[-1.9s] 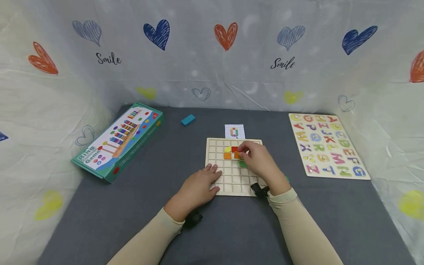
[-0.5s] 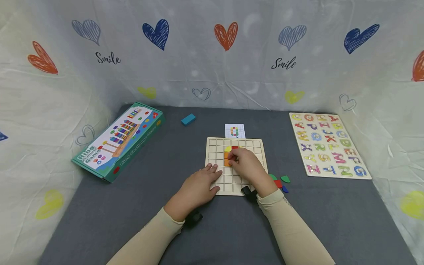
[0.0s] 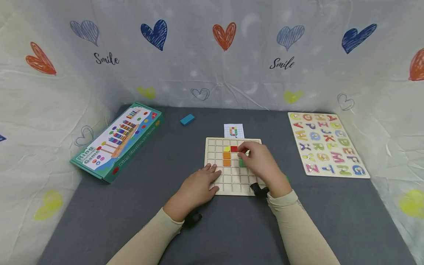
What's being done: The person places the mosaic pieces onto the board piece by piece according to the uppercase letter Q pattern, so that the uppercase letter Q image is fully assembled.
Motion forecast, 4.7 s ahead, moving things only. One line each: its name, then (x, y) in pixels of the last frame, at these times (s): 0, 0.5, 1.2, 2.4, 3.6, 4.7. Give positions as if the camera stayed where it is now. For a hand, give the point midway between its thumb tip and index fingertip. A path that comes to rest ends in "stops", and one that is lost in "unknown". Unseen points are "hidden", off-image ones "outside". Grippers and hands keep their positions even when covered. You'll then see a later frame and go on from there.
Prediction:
green quarter-circle tile: (272, 177) (272, 177) (271, 176) (228, 167) stops
right hand: (238, 155) (273, 172) (269, 178) (228, 169) (227, 171) (275, 183)

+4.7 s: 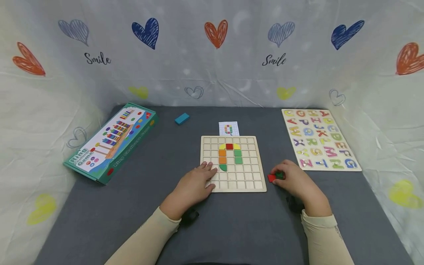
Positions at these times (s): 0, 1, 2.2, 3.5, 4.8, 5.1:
red square tile: (272, 177) (233, 163) (231, 168) stops
green quarter-circle tile: (280, 175) (280, 175) (280, 175) (279, 172) (260, 160) (240, 166)
right hand: (270, 179) (233, 163) (230, 167) (277, 174) (259, 159) (239, 163)

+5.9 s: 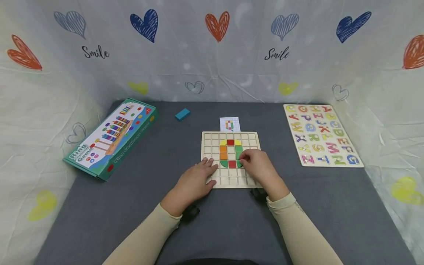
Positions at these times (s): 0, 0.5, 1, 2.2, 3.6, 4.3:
small blue mosaic tile: (281, 180) (281, 180) (281, 180) (281, 179) (241, 170) (240, 170)
right hand: (239, 162) (238, 163) (238, 163) (279, 181) (240, 174) (239, 174)

